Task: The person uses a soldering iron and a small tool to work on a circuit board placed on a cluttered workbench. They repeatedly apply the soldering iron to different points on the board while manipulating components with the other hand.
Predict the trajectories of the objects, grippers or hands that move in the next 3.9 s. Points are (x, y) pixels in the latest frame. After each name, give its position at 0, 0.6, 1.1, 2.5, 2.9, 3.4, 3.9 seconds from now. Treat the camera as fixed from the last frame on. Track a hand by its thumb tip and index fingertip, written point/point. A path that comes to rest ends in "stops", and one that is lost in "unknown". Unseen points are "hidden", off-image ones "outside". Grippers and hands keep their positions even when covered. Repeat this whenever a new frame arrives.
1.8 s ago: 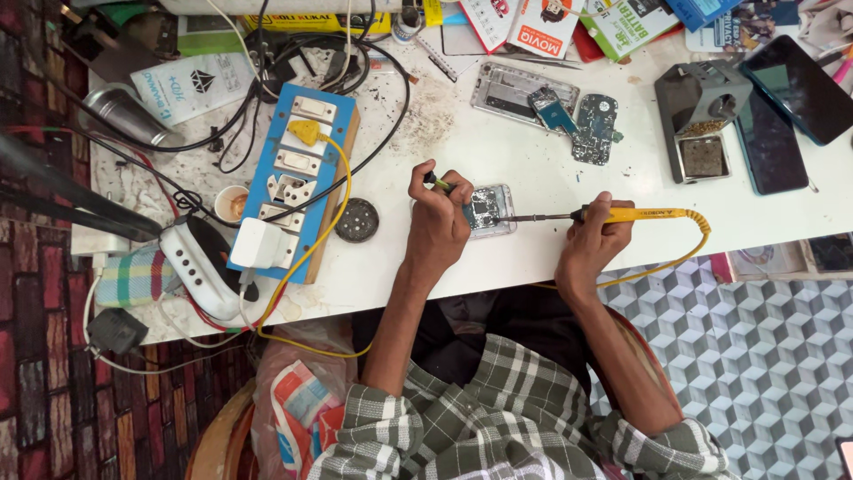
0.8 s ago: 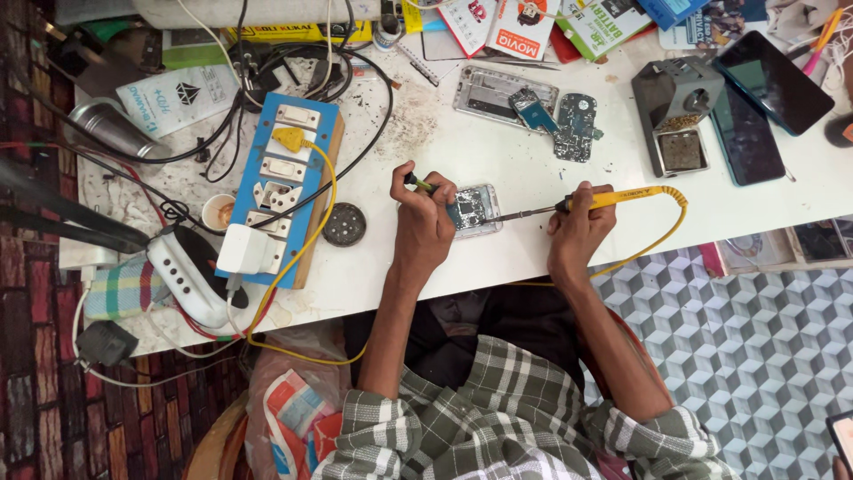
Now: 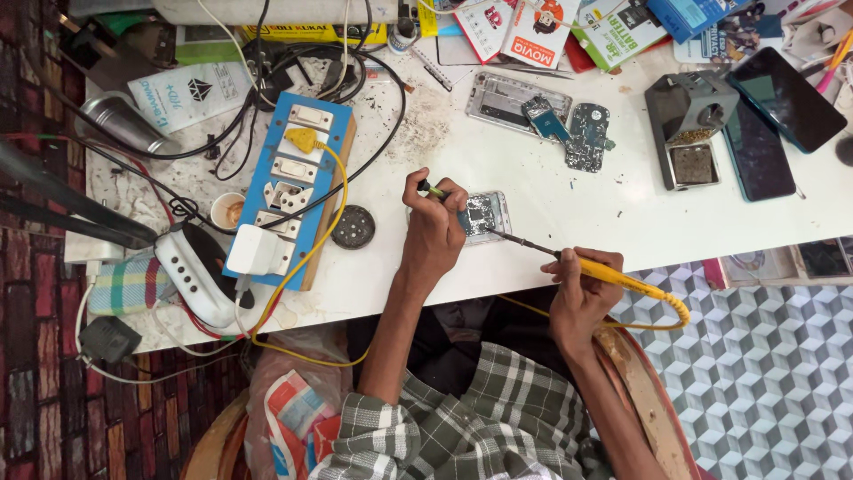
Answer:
yellow soldering iron: (573, 261) (578, 266) (572, 272) (557, 294) (565, 293) (606, 235) (591, 221)
right hand: (571, 251)/(578, 254) (593, 255)/(585, 268) (576, 262)/(579, 269) (547, 278)/(564, 289) (559, 285)/(577, 290) (624, 233)/(609, 231) (607, 205)/(592, 217)

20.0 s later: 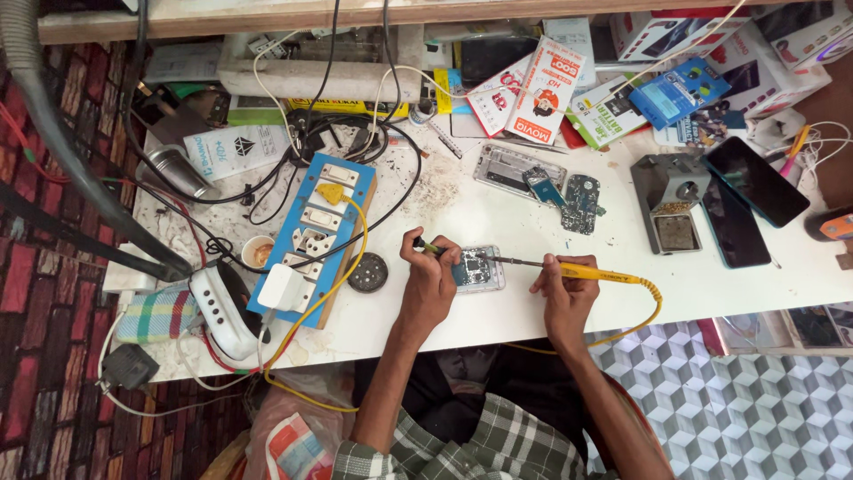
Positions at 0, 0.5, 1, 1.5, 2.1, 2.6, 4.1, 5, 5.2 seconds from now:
right hand: (550, 256)/(556, 262) (560, 251)/(562, 262) (554, 251)/(560, 262) (562, 251)/(563, 264) stops

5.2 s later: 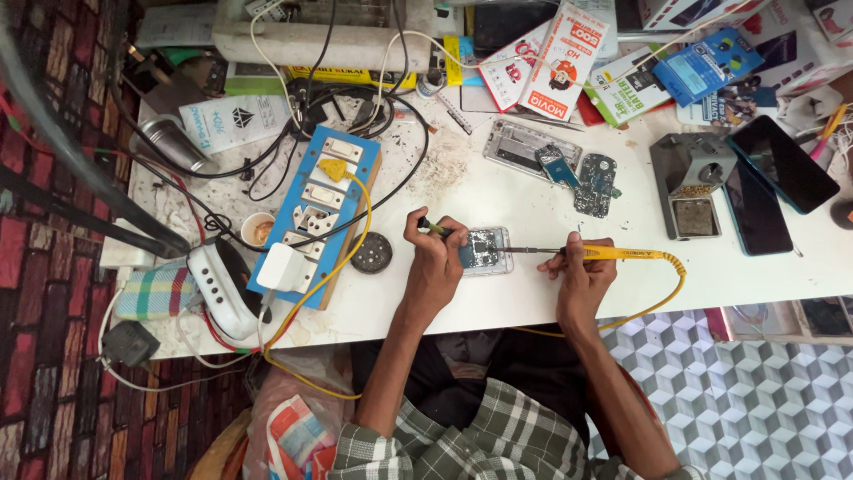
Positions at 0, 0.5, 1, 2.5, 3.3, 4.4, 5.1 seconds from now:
yellow soldering iron: (572, 252) (575, 248) (587, 234) (576, 240) (582, 243) (573, 239) (572, 239)
small green and black screwdriver: (435, 228) (430, 228) (447, 243) (422, 235) (424, 215) (437, 212) (429, 209)
opened white phone with exposed circuit board: (476, 252) (476, 250) (490, 235) (486, 253) stops
left hand: (456, 233)/(433, 215) (454, 231)/(427, 212) (472, 233)/(443, 222) (441, 222)/(411, 216) (448, 212)/(417, 197) (451, 215)/(435, 192) (446, 208)/(425, 186)
right hand: (576, 235)/(577, 249) (574, 232)/(574, 246) (585, 223)/(582, 229) (580, 232)/(577, 236) (576, 230)/(577, 238) (572, 227)/(571, 236) (574, 226)/(571, 235)

